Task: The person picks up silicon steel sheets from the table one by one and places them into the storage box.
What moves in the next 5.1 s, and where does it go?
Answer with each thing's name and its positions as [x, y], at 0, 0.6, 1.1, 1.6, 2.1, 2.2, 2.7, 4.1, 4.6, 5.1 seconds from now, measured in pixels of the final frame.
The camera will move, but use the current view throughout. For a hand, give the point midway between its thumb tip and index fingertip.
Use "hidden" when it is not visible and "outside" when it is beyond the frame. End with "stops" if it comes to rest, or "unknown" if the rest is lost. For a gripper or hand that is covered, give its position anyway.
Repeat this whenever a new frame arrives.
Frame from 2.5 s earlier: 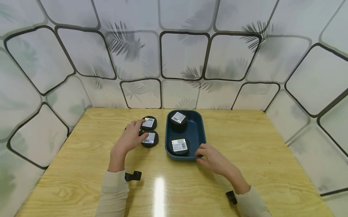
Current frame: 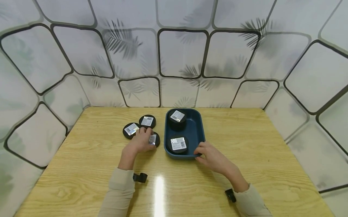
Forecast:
black disc with white label: [152, 140] [153, 139] [153, 140] [151, 134] [152, 127] [153, 126] [172, 122] [195, 127] [195, 130] [195, 133]
left hand: [154, 140] [155, 139] [156, 138] [155, 133] [155, 125] [156, 124] [175, 121] [198, 125] [198, 130] [196, 132]

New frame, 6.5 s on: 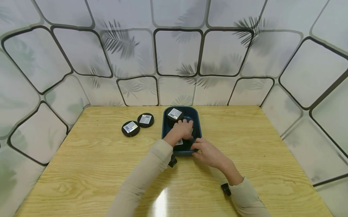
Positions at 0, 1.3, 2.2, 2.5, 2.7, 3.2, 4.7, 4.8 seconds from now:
left hand: [193, 130] [187, 120] [162, 119] [161, 119] [159, 119] [148, 116] [135, 123] [135, 123]

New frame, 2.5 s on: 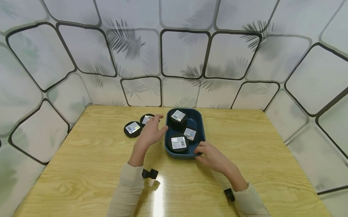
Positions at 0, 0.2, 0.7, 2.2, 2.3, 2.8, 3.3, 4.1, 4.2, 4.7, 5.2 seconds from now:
black disc with white label: [133, 128] [133, 128] [133, 128] [135, 127] [135, 127] [135, 127] [134, 128] [134, 128] [134, 128] [137, 125] [144, 122]
left hand: [165, 121] [163, 120] [152, 117] [138, 124] [138, 124] [137, 126] [136, 126] [136, 126] [136, 126] [138, 122] [146, 121]

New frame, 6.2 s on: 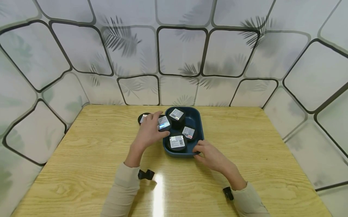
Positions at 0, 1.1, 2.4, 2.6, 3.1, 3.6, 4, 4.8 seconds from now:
black disc with white label: [163, 123] [182, 122] [193, 125] [193, 126] [193, 128] stops
left hand: [165, 122] [184, 121] [195, 125] [195, 126] [195, 128] stops

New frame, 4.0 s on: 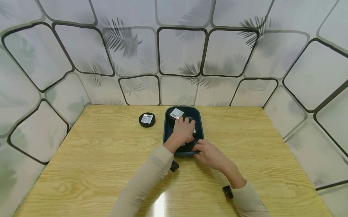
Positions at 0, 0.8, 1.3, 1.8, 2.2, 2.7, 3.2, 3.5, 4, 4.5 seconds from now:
left hand: [194, 130] [194, 130] [195, 129] [192, 127] [188, 126] [179, 123] [170, 123] [167, 123] [161, 121] [158, 121]

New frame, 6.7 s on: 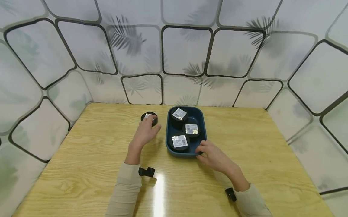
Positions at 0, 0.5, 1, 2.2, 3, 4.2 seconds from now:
black disc with white label: [150, 118] [150, 118] [150, 118] [150, 119] [150, 121] [152, 128]

